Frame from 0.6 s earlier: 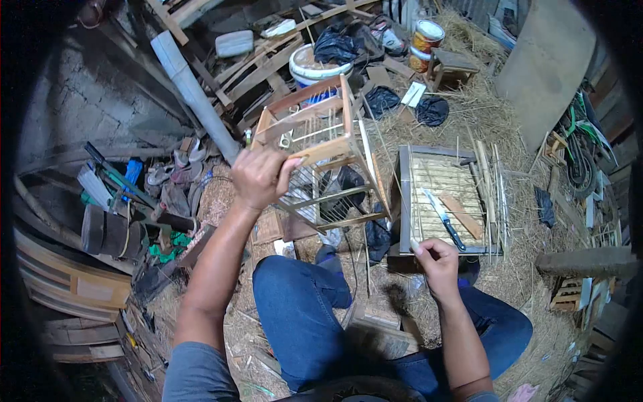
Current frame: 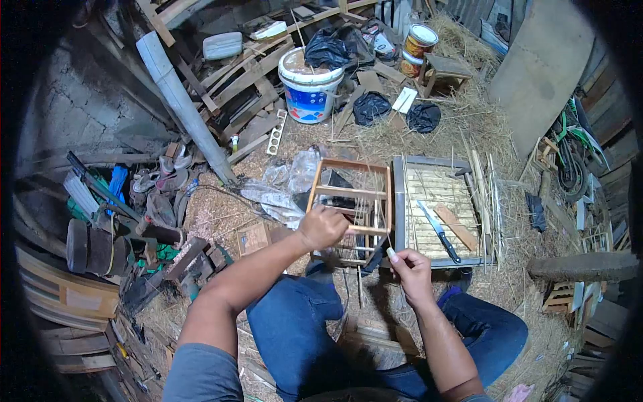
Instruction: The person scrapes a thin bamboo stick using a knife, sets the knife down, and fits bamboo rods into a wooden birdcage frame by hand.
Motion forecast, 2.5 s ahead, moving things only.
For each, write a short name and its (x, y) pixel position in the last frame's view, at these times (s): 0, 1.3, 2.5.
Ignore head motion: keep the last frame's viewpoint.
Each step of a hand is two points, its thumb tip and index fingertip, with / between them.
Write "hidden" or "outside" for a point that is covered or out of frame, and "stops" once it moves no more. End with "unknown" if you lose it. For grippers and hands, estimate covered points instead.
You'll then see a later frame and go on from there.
wooden birdcage frame: (350, 211) (334, 224) (334, 224)
knife with black and blue handle: (439, 232) (446, 231) (492, 202)
thin bamboo stick: (385, 227) (425, 207) (468, 206)
left hand: (349, 230)/(337, 228) (428, 181)/(422, 165) (471, 211)/(471, 192)
right hand: (393, 254)/(392, 262) (445, 246)/(448, 248) (505, 218)/(506, 195)

